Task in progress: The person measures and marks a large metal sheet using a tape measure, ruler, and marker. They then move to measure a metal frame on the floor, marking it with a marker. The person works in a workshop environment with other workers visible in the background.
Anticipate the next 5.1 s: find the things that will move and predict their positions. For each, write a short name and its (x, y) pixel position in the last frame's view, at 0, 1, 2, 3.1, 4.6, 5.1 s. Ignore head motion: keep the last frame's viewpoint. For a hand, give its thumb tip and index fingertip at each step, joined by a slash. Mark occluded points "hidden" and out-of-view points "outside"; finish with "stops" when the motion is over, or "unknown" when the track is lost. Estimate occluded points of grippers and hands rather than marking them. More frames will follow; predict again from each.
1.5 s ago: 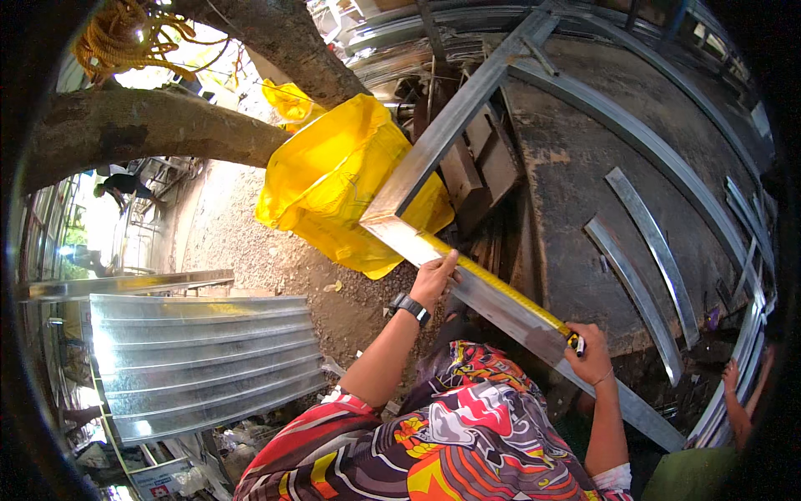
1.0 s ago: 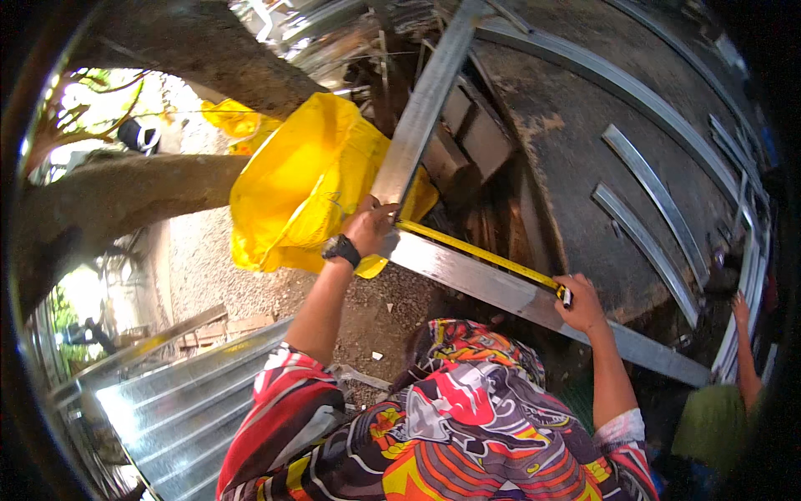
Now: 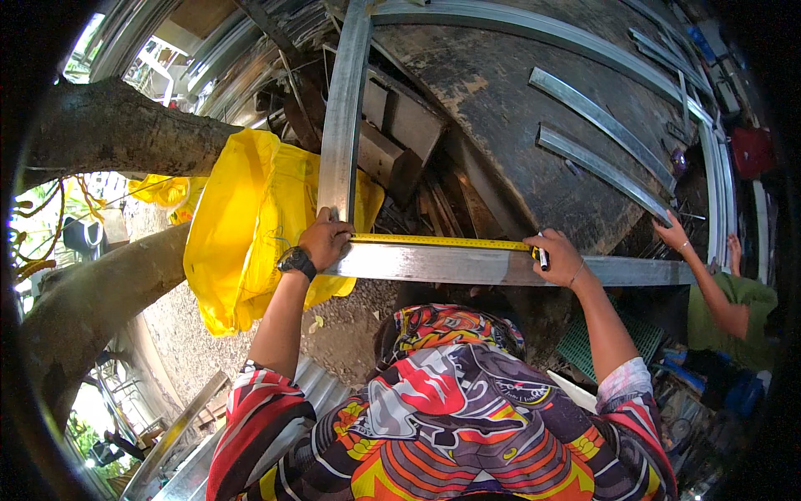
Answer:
yellow and black tape measure: (537, 254) (535, 253) (568, 372) (599, 415) (569, 401) (588, 384)
white marker with black cap: (543, 258) (539, 257) (559, 387) (608, 442) hidden (596, 409)
left hand: (346, 238)/(350, 230) (344, 236)/(349, 218) (541, 171)/(546, 164) (605, 396)/(616, 394) (576, 177)/(584, 144) (573, 169)/(577, 149)
right hand: (537, 267)/(529, 243) (534, 265)/(524, 241) (557, 380)/(581, 370) (602, 437)/(612, 399) (589, 404)/(581, 386) (604, 389)/(596, 373)

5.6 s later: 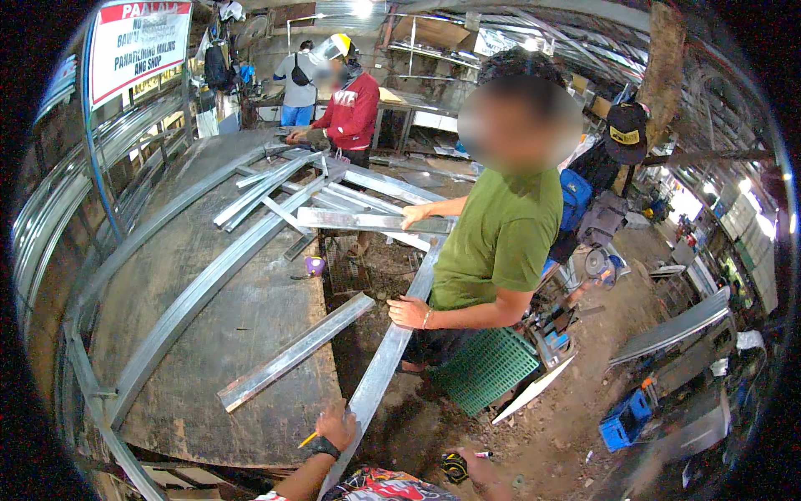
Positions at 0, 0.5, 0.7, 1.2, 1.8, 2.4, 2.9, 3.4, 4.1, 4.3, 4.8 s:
yellow and black tape measure: (454, 467) (454, 473) (451, 478) (466, 470) (461, 462) (445, 494) (440, 491) (453, 495) (470, 500) hidden hidden
yellow pencil: (313, 436) (318, 437) (325, 412) (340, 290) hidden hidden (276, 494) (292, 492) (294, 248) (289, 355) (302, 476)
white marker with black cap: (483, 455) (479, 457) (476, 461) hidden hidden (463, 476) (458, 475) hidden hidden hidden hidden
left hand: (350, 416)/(340, 406) (358, 421)/(351, 407) (369, 391)/(360, 364) (443, 286)/(434, 220) (183, 473)/(155, 478) (191, 484)/(173, 485) (309, 466)/(293, 456) (324, 461)/(316, 457) (419, 260)/(412, 178) (412, 337)/(401, 285) (335, 445)/(327, 440)
right hand: (463, 449)/(449, 456) (454, 460)/(459, 473) (456, 457)/(458, 468) (480, 444)/(474, 450) (459, 442)/(457, 446) (444, 475)/(438, 479) (435, 480)/(430, 483) (452, 487)/(448, 489) (459, 490)/(457, 490) (461, 494)/(458, 492) (446, 488)/(445, 485)

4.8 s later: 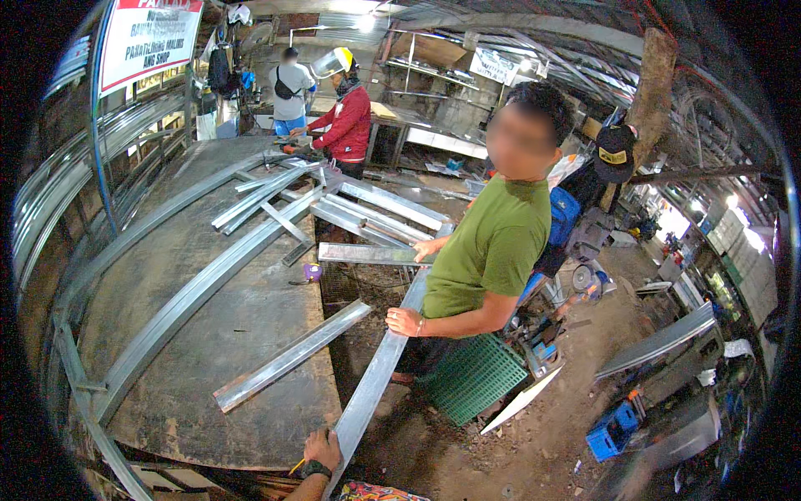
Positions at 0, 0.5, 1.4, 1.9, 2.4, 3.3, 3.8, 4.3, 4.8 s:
yellow pencil: (298, 466) (298, 468) (299, 471) (297, 463) (296, 454) (308, 446) stops
left hand: (334, 435)/(326, 430) (329, 431)/(325, 430) (329, 431)/(326, 431) (329, 432)/(324, 430) (325, 428)/(314, 414) (351, 443)/(352, 428) stops
right hand: (440, 485)/(440, 484) (437, 492)/(437, 489) outside outside (439, 491)/(439, 487) (440, 480)/(442, 477) (441, 479)/(443, 477) (443, 478)/(445, 477) (448, 477)/(450, 476)

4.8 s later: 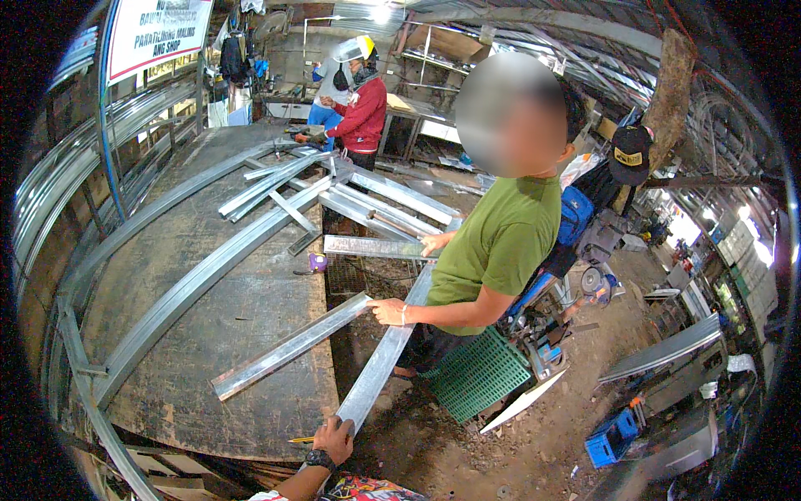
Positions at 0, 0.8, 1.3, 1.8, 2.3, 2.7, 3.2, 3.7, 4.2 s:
yellow and black tape measure: hidden outside outside (605, 441) (635, 387) (648, 355) (629, 322) (613, 296) (570, 243)
yellow pencil: (304, 440) (441, 452) (538, 460) (609, 402) (638, 365) (626, 337) (622, 297) (604, 260) (564, 233)
left hand: (349, 439)/(350, 425) (452, 441)/(449, 440) (537, 470)/(532, 481) (609, 412)/(603, 415) (642, 366)/(635, 373) (630, 340)/(626, 347) (625, 298)/(623, 301) (608, 260)/(606, 266) (567, 234)/(568, 239)
right hand: (443, 480)/(446, 479) (482, 495)/(475, 499) (559, 498)/outside (614, 444)/(606, 448) (635, 409)/(629, 413) (650, 346)/(646, 351) (632, 332)/(630, 337) (611, 289)/(609, 293) (568, 239)/(568, 243)

